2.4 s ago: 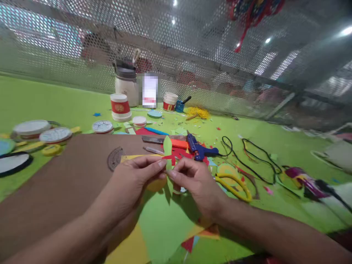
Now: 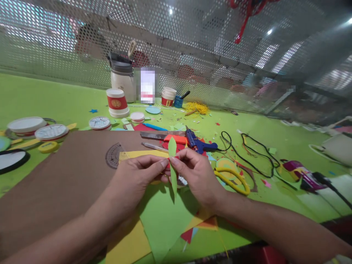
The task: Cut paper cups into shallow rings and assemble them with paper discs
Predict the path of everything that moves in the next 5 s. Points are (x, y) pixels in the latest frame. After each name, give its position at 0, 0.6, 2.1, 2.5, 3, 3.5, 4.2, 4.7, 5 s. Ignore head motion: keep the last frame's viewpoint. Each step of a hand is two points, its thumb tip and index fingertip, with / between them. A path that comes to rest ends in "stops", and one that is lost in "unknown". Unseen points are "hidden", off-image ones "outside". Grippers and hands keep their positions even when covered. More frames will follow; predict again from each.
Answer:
green paper leaf cutout with red center: (173, 161) (168, 159) (163, 152) (165, 156) (166, 150) (173, 155) (154, 146) (162, 151) (167, 155)
left hand: (172, 161)/(172, 170) (168, 157)/(167, 163) (163, 154)/(157, 155) (158, 149)/(162, 158) (163, 155)/(173, 165) (171, 164)/(171, 156) (155, 148)/(149, 145) (164, 152)/(157, 152) (165, 155)/(164, 157)
right hand: (168, 160)/(174, 165) (174, 150)/(171, 154) (176, 145)/(175, 155) (165, 159)/(170, 163) (168, 153)/(169, 155) (171, 165)/(167, 164) (177, 143)/(177, 138) (172, 144)/(165, 147) (169, 152)/(171, 157)

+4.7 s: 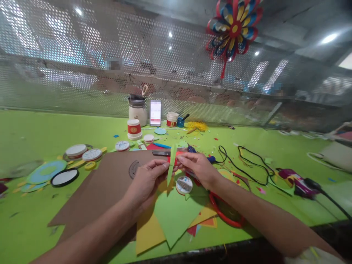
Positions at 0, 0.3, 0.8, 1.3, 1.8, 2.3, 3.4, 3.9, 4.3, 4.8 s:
green paper leaf cutout with red center: (172, 164) (175, 166) (171, 168) (172, 168) (172, 168) (174, 170) (180, 177) (181, 176) (178, 174) (180, 177)
left hand: (173, 164)/(169, 165) (174, 166)/(174, 167) (175, 166)/(170, 170) (175, 165)/(171, 170) (175, 165)/(171, 171) (178, 170)/(174, 172) (175, 176)/(184, 166) (175, 172)/(183, 165) (175, 167)/(180, 167) (175, 170)/(181, 170)
right hand: (178, 158)/(174, 161) (176, 164)/(178, 168) (171, 174)/(177, 176) (172, 180)/(178, 181) (174, 181)/(179, 182) (176, 182)/(179, 179) (179, 176)/(182, 177) (179, 174)/(183, 175) (177, 179)/(182, 179) (180, 177)/(184, 179)

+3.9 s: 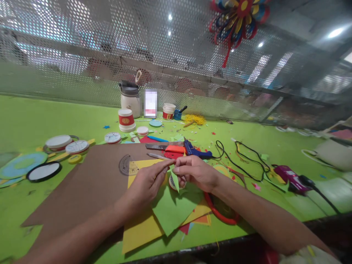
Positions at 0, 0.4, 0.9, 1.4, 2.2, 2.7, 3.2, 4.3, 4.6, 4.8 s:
left hand: (169, 169)/(178, 162) (168, 163)/(174, 163) (169, 167)/(175, 166) (169, 170)/(174, 169) (175, 170)/(178, 179) (176, 170)/(181, 181) (176, 171)/(183, 177) (173, 172)/(180, 177) (177, 178)/(182, 185) (176, 175)/(181, 184)
right hand: (172, 171)/(177, 172) (170, 177)/(176, 177) (173, 174)/(178, 177) (172, 166)/(172, 177) (178, 156)/(181, 160) (173, 162)/(177, 165) (174, 164)/(177, 167) (183, 170)/(171, 162) (184, 179)/(179, 176) (180, 167)/(181, 168)

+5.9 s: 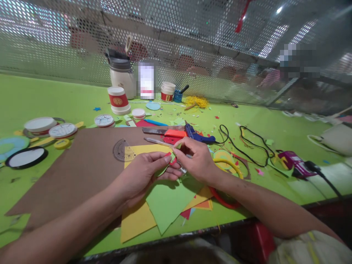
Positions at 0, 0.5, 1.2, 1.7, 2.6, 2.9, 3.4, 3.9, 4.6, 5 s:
green paper leaf cutout with red center: (171, 158) (170, 156) (172, 154) (166, 149) (160, 145) (159, 144) (162, 147) stops
blue hot glue gun: (194, 134) (194, 134) (194, 134) (194, 135) (195, 131) (204, 134) (194, 140) (194, 139) (193, 139) (193, 143)
left hand: (175, 159)/(180, 164) (172, 156)/(175, 160) (174, 156)/(173, 158) (166, 152)/(168, 149) (163, 145)/(163, 146) (161, 144)/(162, 147) (163, 146)/(167, 146) (164, 146)/(167, 148) (165, 148)/(167, 152) (163, 146)/(165, 149)
right hand: (174, 151)/(174, 153) (171, 147)/(177, 155) (171, 148)/(182, 153) (192, 132)/(191, 130) (195, 135)/(194, 129) (202, 142)/(196, 145) (195, 148)/(192, 154) (196, 149)/(185, 146) (195, 149)/(185, 144) (196, 153)/(189, 153)

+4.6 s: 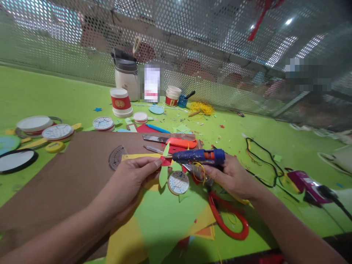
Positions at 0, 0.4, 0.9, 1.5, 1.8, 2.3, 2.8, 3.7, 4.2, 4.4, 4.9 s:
green paper leaf cutout with red center: (165, 161) (164, 160) (164, 159) (173, 166) (181, 178) (177, 177) stops
blue hot glue gun: (201, 158) (201, 163) (211, 142) (196, 151) (199, 151) stops
left hand: (168, 162)/(168, 167) (165, 160)/(167, 163) (166, 159)/(170, 159) (173, 167)/(178, 164) (182, 181)/(184, 177) (179, 174)/(182, 182) (178, 176)/(180, 184) (181, 176)/(177, 182) (179, 176)/(176, 181) (177, 176)/(176, 181) (177, 174)/(179, 181)
right hand: (201, 168)/(189, 159) (201, 173)/(193, 170) (206, 148)/(205, 140) (205, 147)/(197, 147) (180, 166)/(188, 172) (181, 171)/(189, 172) (177, 170)/(186, 172) (175, 174)/(184, 173) (178, 169)/(184, 172) (176, 172)/(180, 177) (173, 175)/(178, 176)

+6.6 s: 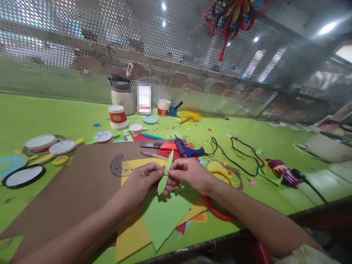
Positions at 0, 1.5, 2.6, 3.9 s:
left hand: (169, 169)/(167, 178) (156, 162)/(164, 171) (170, 169)/(170, 174) (169, 170)/(163, 176)
right hand: (166, 175)/(172, 177) (174, 170)/(173, 170) (170, 169)/(173, 172) (165, 180)/(171, 181)

